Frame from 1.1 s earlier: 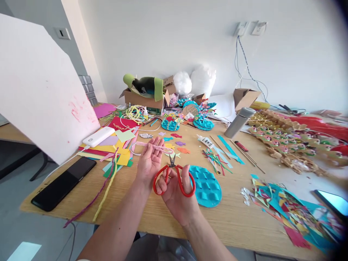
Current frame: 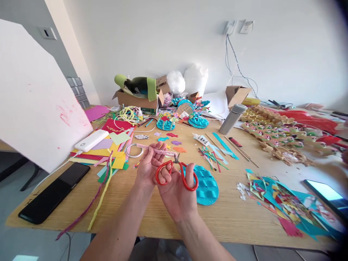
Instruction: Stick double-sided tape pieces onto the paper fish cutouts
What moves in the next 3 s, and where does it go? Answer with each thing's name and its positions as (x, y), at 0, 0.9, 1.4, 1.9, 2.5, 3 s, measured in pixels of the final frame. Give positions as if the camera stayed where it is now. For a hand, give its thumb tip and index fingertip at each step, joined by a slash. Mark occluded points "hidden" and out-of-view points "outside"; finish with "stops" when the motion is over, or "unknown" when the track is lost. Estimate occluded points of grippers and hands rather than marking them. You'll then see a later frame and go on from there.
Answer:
pink folded paper cord: (160, 152) (159, 152) (160, 152) (160, 153) (152, 151) (172, 164)
red-handled scissors: (177, 170) (177, 172) (179, 172) (180, 172) (190, 174) (184, 170)
left hand: (152, 147)/(155, 145) (152, 148)/(155, 145) (151, 147)/(155, 144) (151, 148)/(155, 142) (144, 146)/(147, 142) (171, 155)/(175, 154)
right hand: (193, 161)/(173, 171) (192, 162)/(173, 172) (192, 162)/(175, 170) (190, 164)/(177, 172) (198, 162)/(186, 174) (171, 165)/(182, 168)

